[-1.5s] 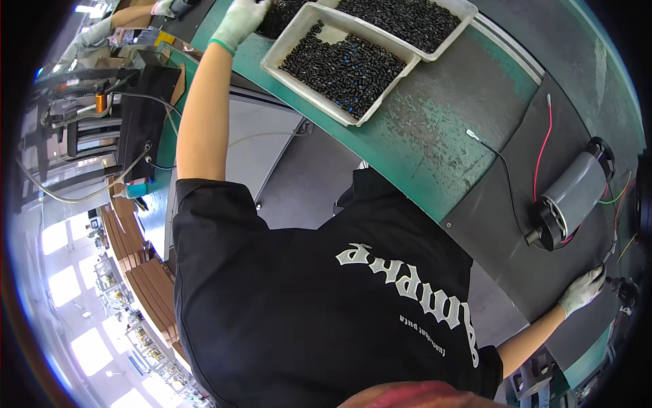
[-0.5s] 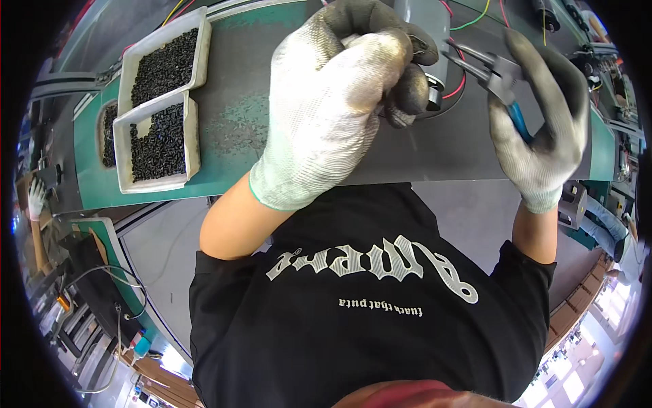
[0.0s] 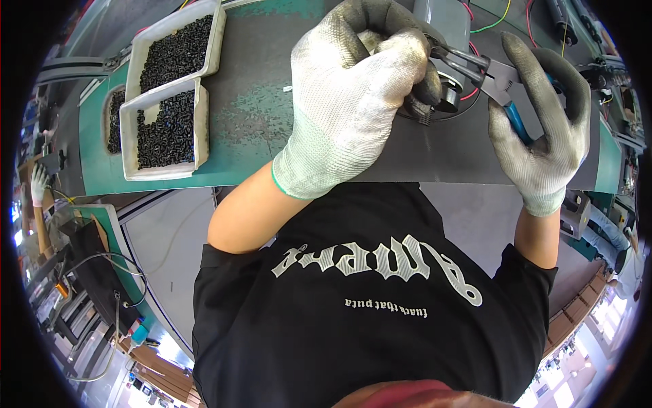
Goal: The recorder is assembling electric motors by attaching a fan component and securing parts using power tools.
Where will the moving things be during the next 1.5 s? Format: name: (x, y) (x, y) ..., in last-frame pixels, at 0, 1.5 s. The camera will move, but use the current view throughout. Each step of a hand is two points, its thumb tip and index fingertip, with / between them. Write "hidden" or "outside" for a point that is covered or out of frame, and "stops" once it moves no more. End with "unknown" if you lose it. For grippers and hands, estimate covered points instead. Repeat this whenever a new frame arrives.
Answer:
grey motor with black fan and red, black and green wires: (444, 33) (509, 79)
blue-handled pliers: (499, 84) (588, 101)
small dark retaining ring: (433, 47) (540, 80)
left hand: (410, 30)/(407, 31) (538, 146)/(553, 22)
right hand: (496, 99)/(506, 42) (607, 133)/(599, 69)

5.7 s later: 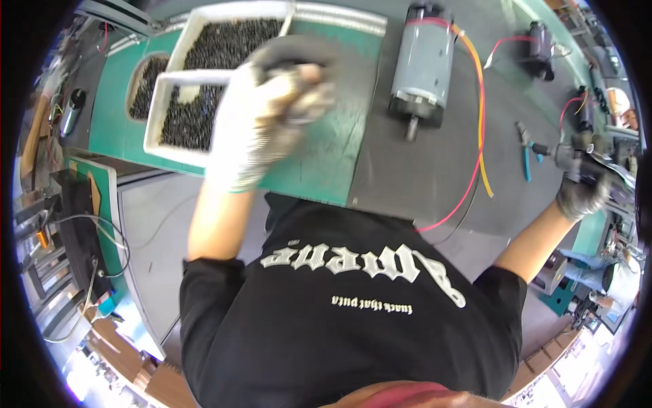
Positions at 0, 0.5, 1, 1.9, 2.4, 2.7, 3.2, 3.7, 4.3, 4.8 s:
pneumatic screwdriver with orange hose: (579, 163) (550, 168) (498, 169) (473, 131) (474, 129) (476, 125) (531, 149) (524, 163) stops
small black screw: hidden (419, 138) (418, 162) (412, 125) (414, 123) (415, 123) hidden hidden hidden hidden
left hand: (300, 70)/(310, 52) (398, 140)/(420, 124) (402, 137)/(415, 157) (398, 126)/(417, 132) (403, 128)/(423, 140) (408, 124)/(427, 140) (427, 131)/(426, 143) (162, 103)/(158, 91) (161, 109)/(167, 93) (165, 120)/(168, 101)
right hand: (607, 175)/(602, 145) (609, 210)/(617, 171) (579, 191)/(589, 163) (546, 140)/(535, 113) (537, 134)/(524, 102) (532, 120)/(524, 91) (584, 139)/(587, 116) (547, 155)/(556, 140) (548, 158)/(550, 141) (557, 156)/(554, 138)

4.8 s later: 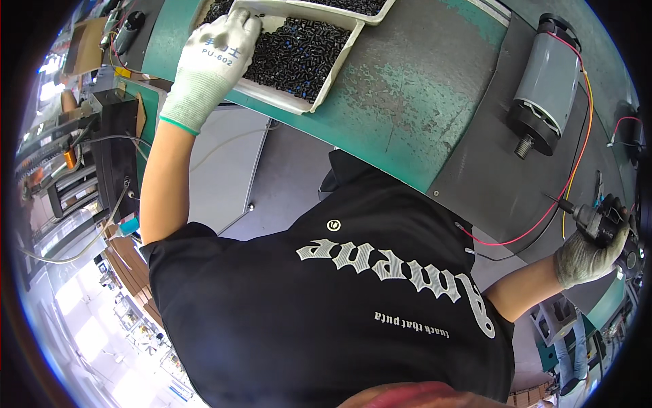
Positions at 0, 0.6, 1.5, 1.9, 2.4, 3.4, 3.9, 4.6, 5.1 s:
pneumatic screwdriver with orange hose: (596, 221) (594, 224) (593, 225) (595, 234) (611, 269) (608, 247) (600, 220) (589, 190) (590, 181)
small black screw: hidden hidden hidden hidden hidden (538, 181) (533, 161) (533, 144) (533, 145)
left hand: (243, 41)/(252, 21) (265, 38)/(267, 21) (260, 31)/(257, 23) (278, 20)/(300, 6) (538, 141)/(543, 162) (535, 168)/(538, 169) (515, 134)/(525, 165) (522, 146)/(529, 162) (528, 147)/(529, 163)

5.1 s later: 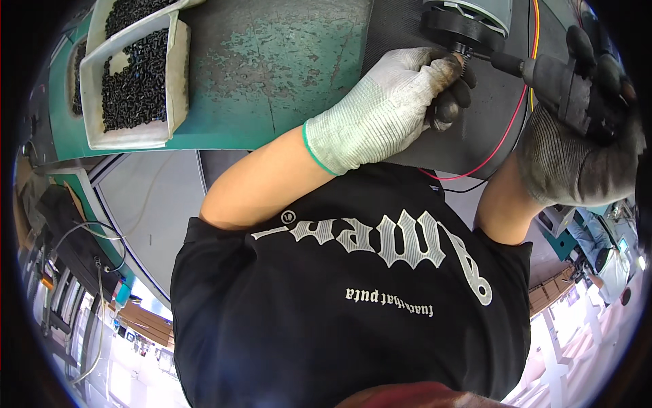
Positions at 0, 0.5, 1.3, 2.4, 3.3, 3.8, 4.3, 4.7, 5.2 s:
grey motor with black fan and red, black and yellow wires: (467, 13) (467, 13) (467, 13) (467, 13) (467, 13) (467, 13) (467, 13) (467, 13) outside
blue-handled pliers: (576, 99) (576, 99) (575, 97) (579, 107) (595, 125) (616, 144) (601, 111) (580, 70) (572, 20)
pneumatic screwdriver with orange hose: (570, 92) (635, 156) hidden hidden hidden hidden hidden hidden hidden
small dark retaining ring: hidden hidden hidden hidden hidden (592, 75) (547, 32) (542, 15) (575, 48)
left hand: (461, 57)/(471, 76) (459, 72)/(433, 65) (72, 75)/(70, 79) unknown

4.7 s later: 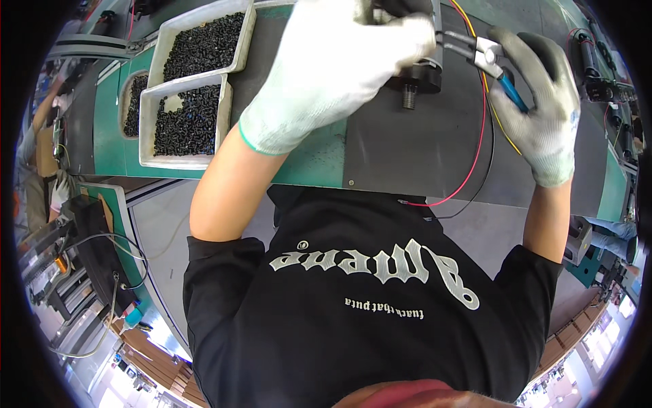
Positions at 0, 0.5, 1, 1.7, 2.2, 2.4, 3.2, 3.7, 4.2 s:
grey motor with black fan and red, black and yellow wires: (426, 51) (414, 43) (478, 53) (470, 106) (519, 70) (470, 17) outside stops
blue-handled pliers: (492, 61) (490, 26) (564, 91) (541, 84) (524, 61) stops
small dark retaining ring: (438, 38) (467, 46) (497, 57) hidden hidden hidden hidden hidden hidden
left hand: (434, 20)/(419, 9) outside (528, 116)/(518, 7) (461, 195)/(479, 60) (536, 130)/(532, 16) (390, 244)/(399, 211) (119, 147)/(108, 153) (123, 146)/(112, 153) (108, 154)/(105, 156)
right hand: (506, 75)/(502, 28) (496, 35)/(481, 21) (590, 144)/(578, 61) (564, 85)/(562, 46) (461, 140)/(464, 66) (470, 17)/(465, 9) outside outside outside

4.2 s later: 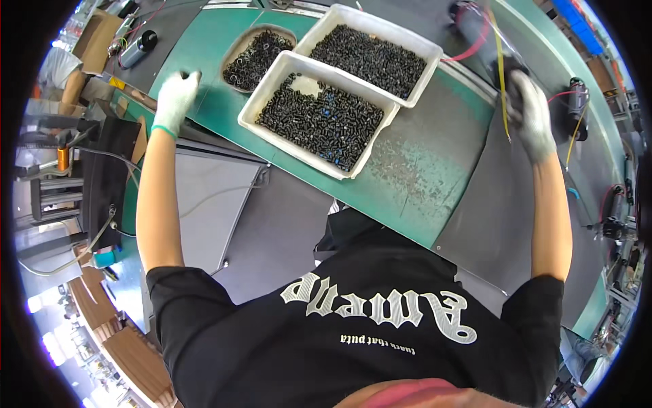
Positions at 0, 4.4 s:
grey motor with black fan and red, black and yellow wires: (487, 46) (525, 187)
pneumatic screwdriver with orange hose: (614, 228) (589, 267)
left hand: (194, 74)/(186, 73) (506, 228)/(508, 242)
right hand: (515, 74)/(517, 91) (608, 273)/(614, 262)

